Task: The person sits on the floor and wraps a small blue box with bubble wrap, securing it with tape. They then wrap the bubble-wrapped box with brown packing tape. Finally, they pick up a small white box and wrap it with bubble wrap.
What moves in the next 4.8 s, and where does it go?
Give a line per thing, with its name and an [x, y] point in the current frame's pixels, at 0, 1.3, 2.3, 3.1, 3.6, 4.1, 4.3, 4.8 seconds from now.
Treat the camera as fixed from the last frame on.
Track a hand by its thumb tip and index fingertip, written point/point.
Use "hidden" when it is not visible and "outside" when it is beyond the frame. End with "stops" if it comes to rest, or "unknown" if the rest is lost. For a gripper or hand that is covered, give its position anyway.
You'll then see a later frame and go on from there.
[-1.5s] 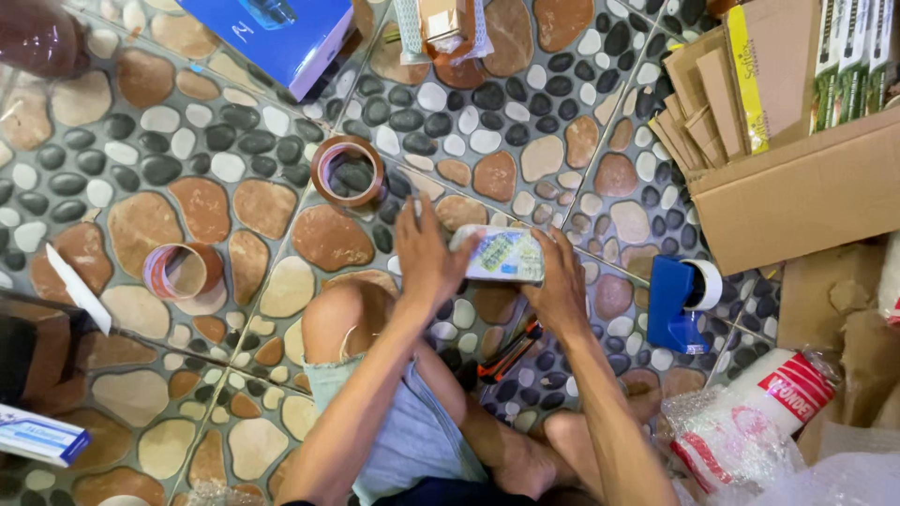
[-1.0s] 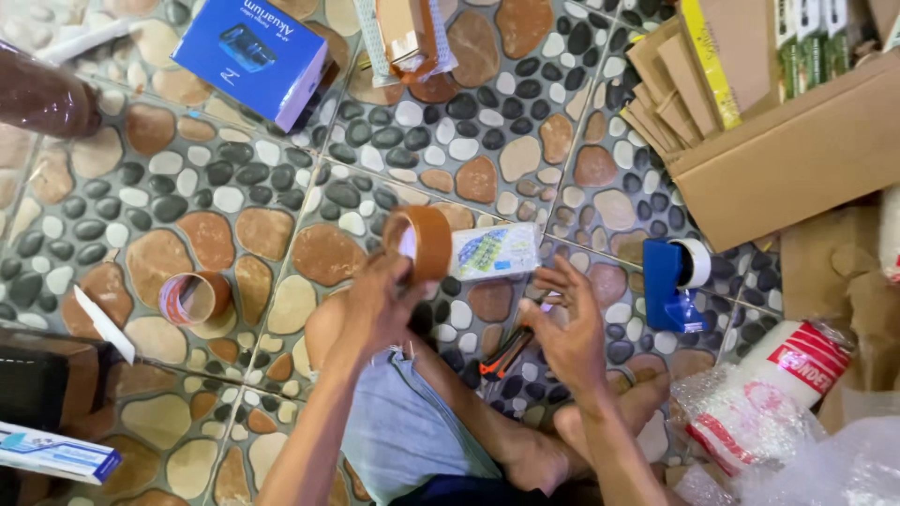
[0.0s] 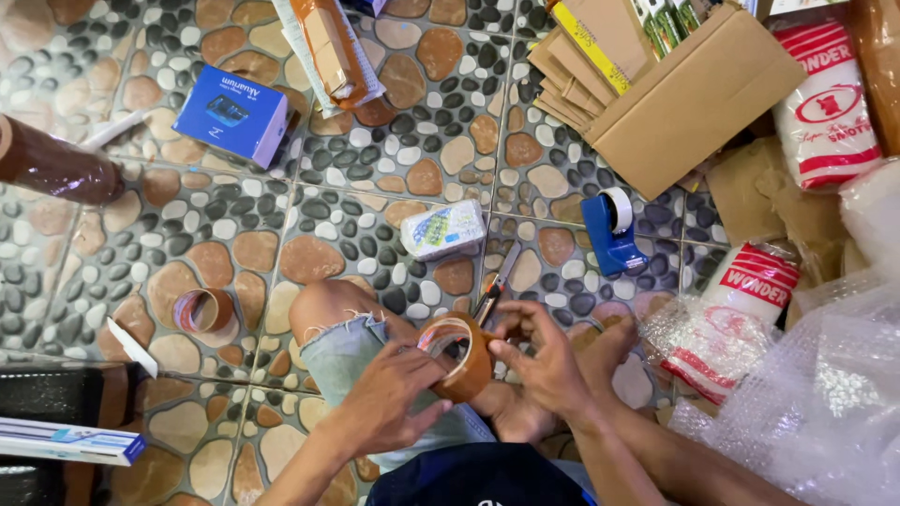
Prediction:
small white printed box: [443, 229] [446, 197] [427, 208] [496, 234] stops
brown packing tape roll: [456, 357] [413, 226] [435, 229] [419, 246] [394, 260] [354, 236] [241, 266] [241, 266]
orange and black utility knife: [492, 292] [492, 292] [492, 292] [483, 295] [486, 278] [435, 267] [456, 296] [456, 296]
left hand: [448, 407]/[446, 379] [415, 196]/[412, 199] [388, 181]/[400, 182] [444, 227]/[441, 235] [451, 237]/[424, 231] [394, 237]/[382, 209] [467, 242]/[434, 220] [472, 250]/[440, 216]
right hand: [490, 343]/[499, 310] [477, 203]/[467, 211] [432, 239]/[444, 256] [470, 291]/[510, 279] [472, 284]/[489, 262] [444, 266]/[452, 238] [520, 247]/[523, 233] outside

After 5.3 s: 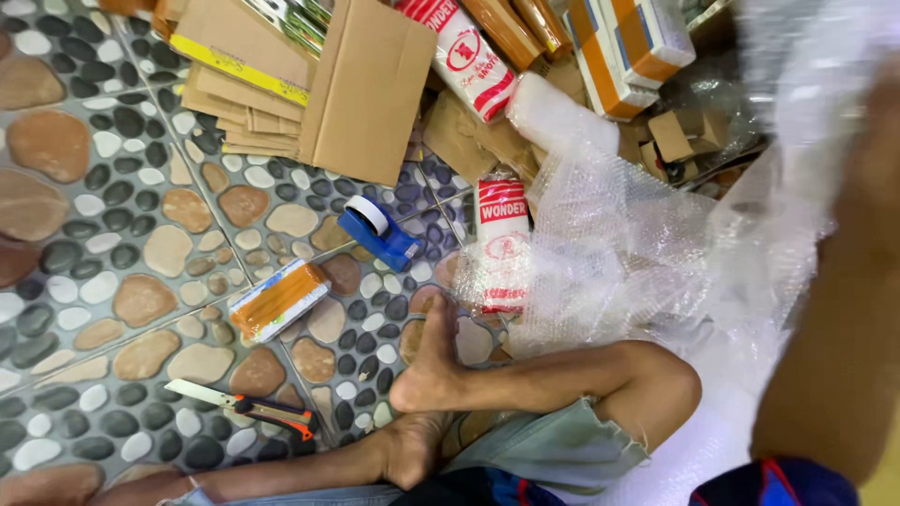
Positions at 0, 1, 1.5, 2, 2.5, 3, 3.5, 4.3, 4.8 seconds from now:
small white printed box: [278, 301] [278, 301] [277, 311] [323, 180] stops
orange and black utility knife: [253, 408] [253, 408] [253, 408] hidden hidden hidden hidden [269, 437] [187, 350]
clear bubble wrap sheet: [787, 126] [53, 438] outside [47, 393] [302, 288] [204, 341] [163, 349] [186, 330] [196, 344]
left hand: [82, 454]/[65, 417] outside outside outside [227, 469]/[222, 484] [225, 419]/[228, 421] [185, 420]/[190, 418] [133, 441]/[126, 429] outside/[171, 447]
right hand: [811, 55]/[821, 44] [100, 265]/[94, 255] [274, 343]/[236, 288] [239, 211]/[251, 207] [328, 244]/[306, 234] [230, 291]/[224, 279] [206, 289]/[200, 279] [285, 457]/[281, 409] [220, 382]/[225, 362]

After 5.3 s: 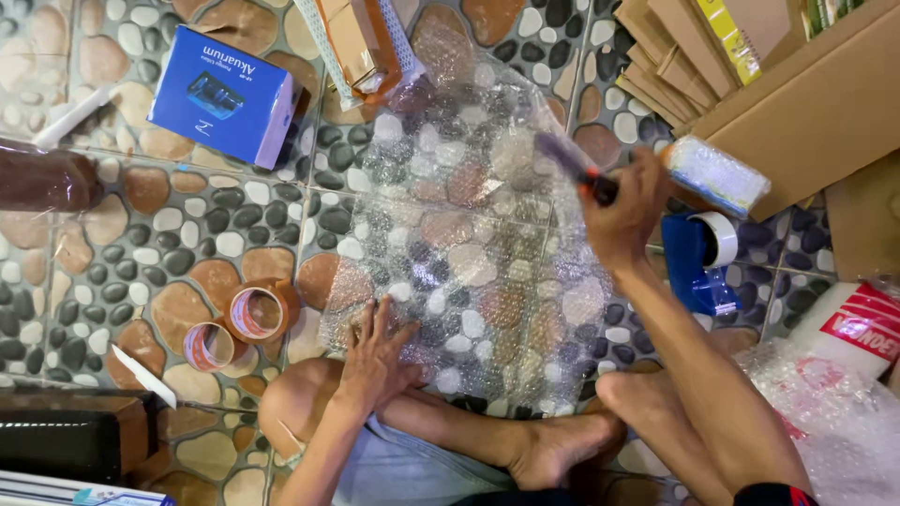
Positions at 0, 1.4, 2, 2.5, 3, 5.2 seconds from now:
orange and black utility knife: [591, 179] [597, 267] [662, 321] [679, 325] [661, 318] [634, 245]
blue Akuarium box: [222, 96] [264, 184] [273, 194] [488, 328] [480, 325] [448, 266]
left hand: [428, 372]/[419, 327] [302, 244]/[283, 166] [328, 215]/[234, 156] [538, 347]/[483, 285] [526, 342]/[477, 281] [360, 230]/[371, 150]
right hand: [564, 192]/[602, 190] [563, 271]/[575, 288] [616, 321]/[629, 337] [632, 330]/[642, 341] [627, 329]/[629, 340] [648, 264]/[630, 238]

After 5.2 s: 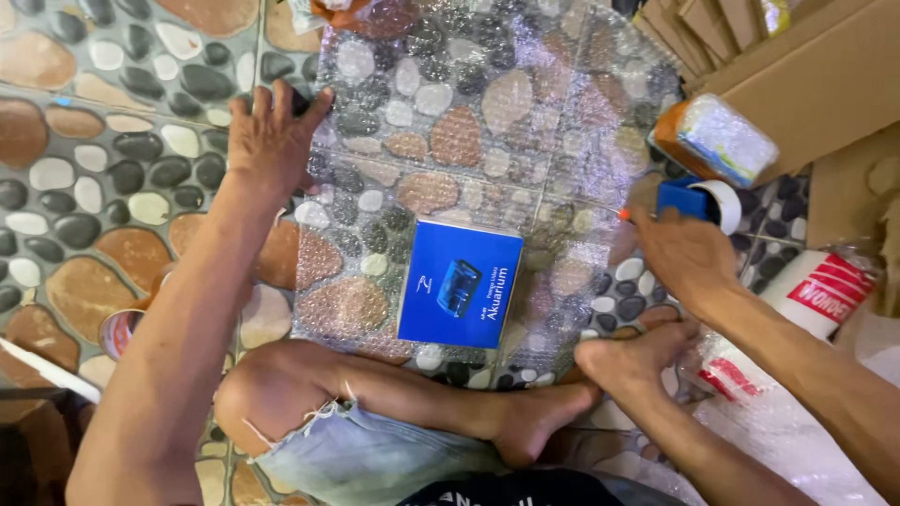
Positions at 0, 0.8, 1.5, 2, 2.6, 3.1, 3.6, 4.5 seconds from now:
orange and black utility knife: [627, 215] outside [617, 54] stops
blue Akuarium box: [460, 282] [460, 282] [460, 282] [417, 307] [420, 285] [486, 336] [513, 337] [540, 350]
clear bubble wrap sheet: [471, 190] [471, 190] [471, 190] [402, 248] [368, 238] [452, 266] [482, 253] [493, 304]
clear bubble wrap piece: hidden [622, 57] [593, 43] stops
left hand: [320, 194]/[329, 91] [403, 216]/[360, 177] [343, 188]/[292, 149] [384, 253]/[351, 234] [408, 256]/[365, 237] [480, 282]/[475, 239] [499, 287]/[508, 209] [514, 331]/[509, 307]
right hand: [648, 242]/[630, 211] outside [595, 179]/[626, 159] [515, 276]/[529, 274] [419, 369]/[422, 320] [512, 321]/[515, 306] [503, 188]/[509, 127] [550, 341]/[556, 322]

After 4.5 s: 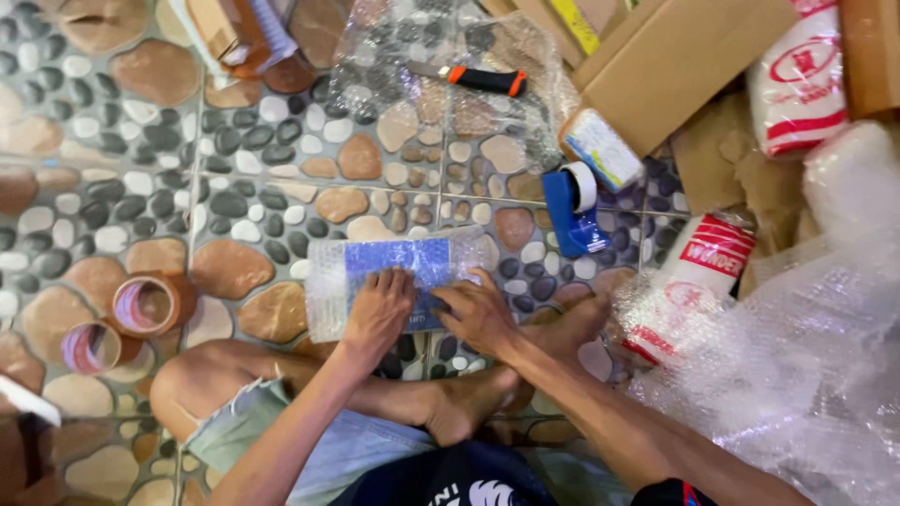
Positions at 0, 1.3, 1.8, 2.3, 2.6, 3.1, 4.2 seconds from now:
blue Akuarium box: [398, 281] [392, 270] [392, 270] [385, 272] [388, 264] [398, 260] [374, 311]
clear bubble wrap sheet: [401, 284] [391, 273] [396, 269] [389, 268] [392, 261] [409, 249] [375, 307]
left hand: [414, 299]/[407, 279] [410, 294]/[410, 271] [365, 295]/[371, 279] [355, 297]/[365, 281] [375, 281]/[370, 271] [395, 237]/[354, 235] [388, 304]/[368, 302]
right hand: [442, 301]/[441, 282] [462, 273]/[485, 279] [603, 244]/[604, 242] [430, 280]/[439, 288] [400, 297]/[427, 299] [451, 274]/[459, 287] [400, 331]/[389, 305]

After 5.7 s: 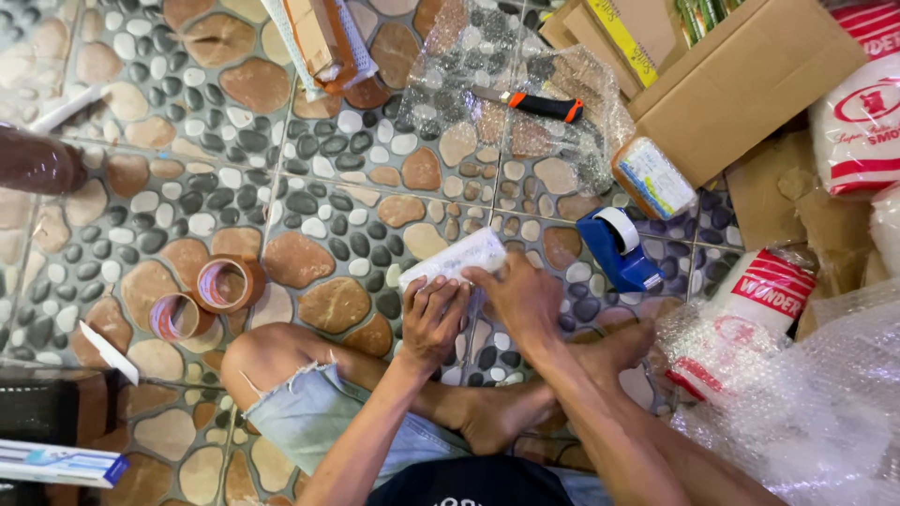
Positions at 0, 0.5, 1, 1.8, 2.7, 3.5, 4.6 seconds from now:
blue Akuarium box: [454, 267] [458, 272] [456, 272] [422, 239] [406, 258] [455, 244] [449, 257]
clear bubble wrap sheet: [454, 264] [458, 269] [456, 269] [430, 247] [421, 257] [455, 231] [449, 254]
left hand: [465, 292]/[467, 288] [444, 304]/[440, 290] [449, 300]/[441, 298] [382, 240]/[378, 225] [461, 220]/[457, 209] [453, 239]/[415, 231] [473, 269]/[432, 240]
right hand: [471, 266]/[506, 284] [610, 276]/[634, 259] [607, 273]/[606, 271] [507, 314]/[518, 312] [459, 285]/[437, 309] [486, 243]/[498, 253] [476, 296]/[472, 257]

